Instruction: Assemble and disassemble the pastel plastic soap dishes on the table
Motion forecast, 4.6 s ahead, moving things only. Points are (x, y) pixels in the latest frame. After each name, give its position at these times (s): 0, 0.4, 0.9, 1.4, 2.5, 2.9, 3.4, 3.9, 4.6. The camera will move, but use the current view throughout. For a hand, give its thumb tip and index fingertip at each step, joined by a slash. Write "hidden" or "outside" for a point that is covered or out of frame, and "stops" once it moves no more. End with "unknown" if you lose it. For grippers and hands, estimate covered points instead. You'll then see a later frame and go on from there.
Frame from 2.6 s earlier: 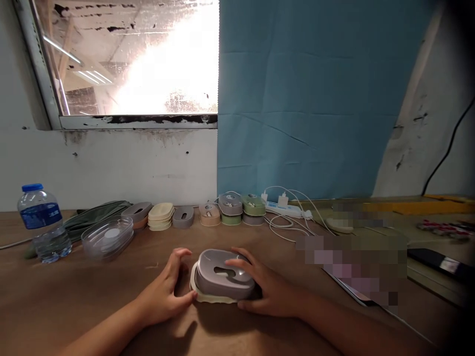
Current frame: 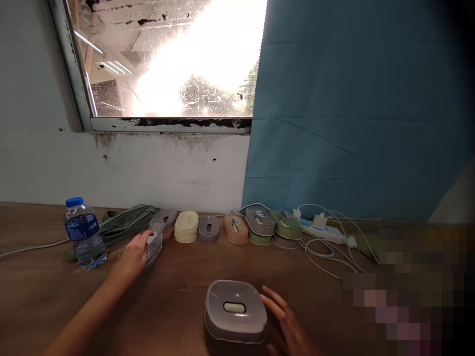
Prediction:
gray slotted soap dish insert: (235, 310) (235, 310) (235, 310) (235, 310) (237, 311) (230, 288) (233, 220) (237, 221) (237, 221)
cream soap dish base: (234, 341) (234, 341) (234, 341) (234, 341) (236, 337) (226, 313) hidden hidden hidden
clear soap dish lid: (151, 245) (172, 237) (225, 286) (235, 295) (237, 298) (230, 277) (233, 214) (237, 215) (237, 215)
gray slotted soap dish insert: (209, 228) (209, 228) (209, 228) (209, 228) (209, 228) (209, 228) (209, 228) (208, 227) (247, 268)
left hand: (148, 244)/(156, 235) (175, 240)/(167, 236) (203, 272)/(198, 263) (198, 271)/(203, 267) (219, 290)/(210, 281) (191, 270)/(187, 266) (180, 268)/(177, 264) (179, 267)/(177, 264) (195, 256)/(197, 239)
right hand: (271, 339)/(258, 294) (274, 348)/(260, 299) (265, 323)/(244, 284) (248, 349)/(233, 278) (263, 350)/(237, 299) (245, 319)/(230, 282) (228, 226)/(233, 213) (216, 241)/(209, 227) (274, 301)/(262, 294)

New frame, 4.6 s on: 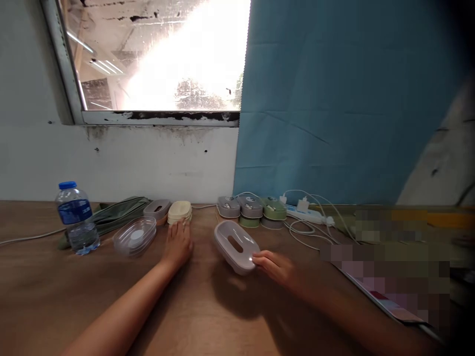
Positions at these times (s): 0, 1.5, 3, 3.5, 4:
gray slotted soap dish insert: (237, 246) (245, 279) (246, 270) stops
cream soap dish base: (180, 210) (239, 300) (242, 293) stops
left hand: (188, 237)/(190, 222) (207, 263)/(207, 238) (233, 223)/(218, 206) (239, 220)/(218, 202) (232, 223)/(212, 209)
right hand: (259, 267)/(249, 264) (269, 309)/(243, 267) (261, 304)/(250, 254) (263, 303)/(251, 253) (267, 298)/(253, 253)

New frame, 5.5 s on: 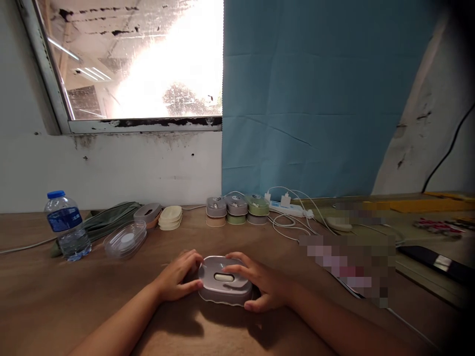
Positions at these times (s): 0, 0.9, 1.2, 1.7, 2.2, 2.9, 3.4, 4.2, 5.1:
gray slotted soap dish insert: (225, 279) (224, 277) (223, 279) (223, 279) (220, 272) (217, 271) (216, 267) (191, 218) (195, 216)
cream soap dish base: (223, 302) (222, 301) (221, 301) (221, 301) (218, 289) (214, 289) (214, 285) hidden hidden
clear soap dish lid: (125, 238) (134, 236) (132, 222) (222, 261) (220, 262) (217, 262) (215, 258) (191, 213) (195, 212)
cream soap dish base: (171, 215) (171, 215) (171, 215) (171, 215) (171, 215) (171, 215) (172, 213) (169, 276) (223, 276)
left hand: (203, 280)/(204, 267) (131, 240)/(135, 236) (128, 217)/(129, 213) (210, 237)/(215, 239) (207, 241)/(208, 239) (199, 251)/(198, 243) (171, 223)/(176, 217) (140, 296)/(154, 298) (165, 213)/(161, 215)
right hand: (248, 312)/(225, 271) (246, 303)/(226, 279) (244, 291)/(230, 260) (243, 292)/(227, 261) (234, 283)/(224, 258) (230, 286)/(217, 260) (241, 282)/(214, 255) (188, 222)/(190, 215) (246, 295)/(235, 275)

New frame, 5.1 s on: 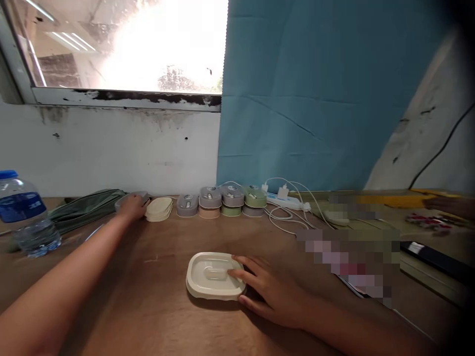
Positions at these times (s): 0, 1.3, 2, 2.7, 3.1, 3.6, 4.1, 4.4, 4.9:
gray slotted soap dish insert: (134, 202) (213, 267) (212, 271) (211, 274) (211, 274) (214, 273) (216, 273) stops
cream soap dish base: (216, 275) (213, 292) (210, 294) (210, 295) (210, 295) (212, 295) (215, 295) stops
clear soap dish lid: (101, 234) (101, 234) (113, 230) (196, 247) (211, 259) (213, 262) (215, 261) stops
left hand: (152, 203)/(147, 205) (195, 292)/(214, 279) (109, 233)/(115, 221) (172, 236)/(172, 232) (191, 260)/(195, 236) (192, 264)/(203, 253) (198, 300)/(205, 252) stops
right hand: (243, 299)/(230, 275) (240, 291)/(227, 273) (242, 290)/(226, 278) (234, 282)/(221, 261) (232, 284)/(220, 255) (237, 284)/(223, 263) (237, 286)/(225, 263) (238, 291)/(228, 265) (240, 295)/(231, 269)

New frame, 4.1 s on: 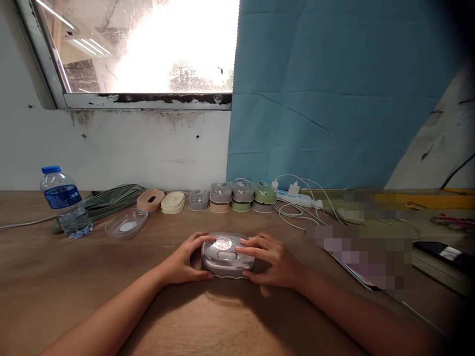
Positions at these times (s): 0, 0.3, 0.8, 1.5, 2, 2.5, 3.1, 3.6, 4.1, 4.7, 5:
gray slotted soap dish insert: (227, 258) (228, 259) (229, 260) (201, 251) (185, 190) (199, 192) stops
cream soap dish base: (226, 276) (227, 277) (228, 279) (196, 268) hidden hidden hidden hidden hidden hidden hidden
clear soap dish lid: (226, 248) (227, 249) (228, 250) (201, 241) (184, 185) (199, 186) stops
pink slotted soap dish insert: (151, 200) (151, 200) (151, 200) (151, 200) (151, 200) (151, 200) (151, 200) (154, 197) (160, 187) (228, 248) (231, 257)
cream soap dish base: (173, 201) (173, 201) (173, 201) (173, 201) (173, 201) (173, 201) (176, 197) (231, 262) (232, 268) (232, 268) (231, 278)
left hand: (212, 279)/(217, 239) (211, 278)/(217, 239) (211, 280)/(217, 242) (171, 229)/(171, 216) (150, 224)/(146, 218) (153, 224)/(150, 220) (145, 215)/(143, 211) (163, 205)/(161, 204) (168, 195)/(167, 192) (210, 266)/(223, 259) (212, 274)/(229, 265)
right hand: (247, 270)/(236, 250) (248, 274)/(238, 251) (249, 277)/(241, 255) (213, 276)/(196, 246) (185, 207)/(179, 191) (178, 204)/(178, 189) (185, 211)/(183, 208) (263, 263)/(252, 268) (261, 245)/(250, 220) (256, 282)/(243, 244) (256, 283)/(243, 257)

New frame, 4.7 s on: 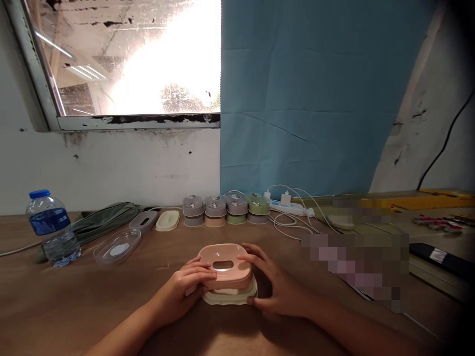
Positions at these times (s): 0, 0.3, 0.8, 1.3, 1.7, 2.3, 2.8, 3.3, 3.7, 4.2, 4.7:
pink slotted soap dish insert: (224, 266) (227, 276) (227, 278) (227, 278) (225, 277) (225, 277) (223, 273) (221, 276) (222, 279) (190, 265) (162, 223)
cream soap dish base: (229, 295) (229, 300) (226, 301) (226, 302) (224, 297) (224, 297) (222, 291) (221, 294) (222, 298) (189, 282) hidden
clear soap dish lid: (117, 246) (117, 246) (116, 245) (126, 238) (211, 254) (223, 266) (223, 265) (220, 265) (220, 269) (189, 256) (162, 217)
cream soap dish base: (168, 221) (168, 221) (168, 221) (168, 221) (168, 221) (168, 221) (170, 225) (134, 283) (125, 288) (128, 288) (133, 286)
left hand: (206, 287)/(220, 279) (208, 297)/(226, 285) (129, 253)/(136, 242) (128, 238)/(131, 226) (185, 246)/(182, 232) (202, 242)/(200, 241) (172, 238)/(175, 228) (132, 306)/(136, 293) (200, 300)/(209, 266) (146, 253)/(150, 251) (148, 263)/(150, 270)
right hand: (255, 301)/(239, 260) (255, 303)/(240, 274) (259, 309)/(242, 282) (257, 306)/(241, 278) (254, 289)/(243, 252) (252, 291)/(237, 262) (248, 298)/(235, 260) (240, 281)/(230, 254) (247, 298)/(234, 262) (212, 278)/(200, 265) (162, 234)/(158, 225)

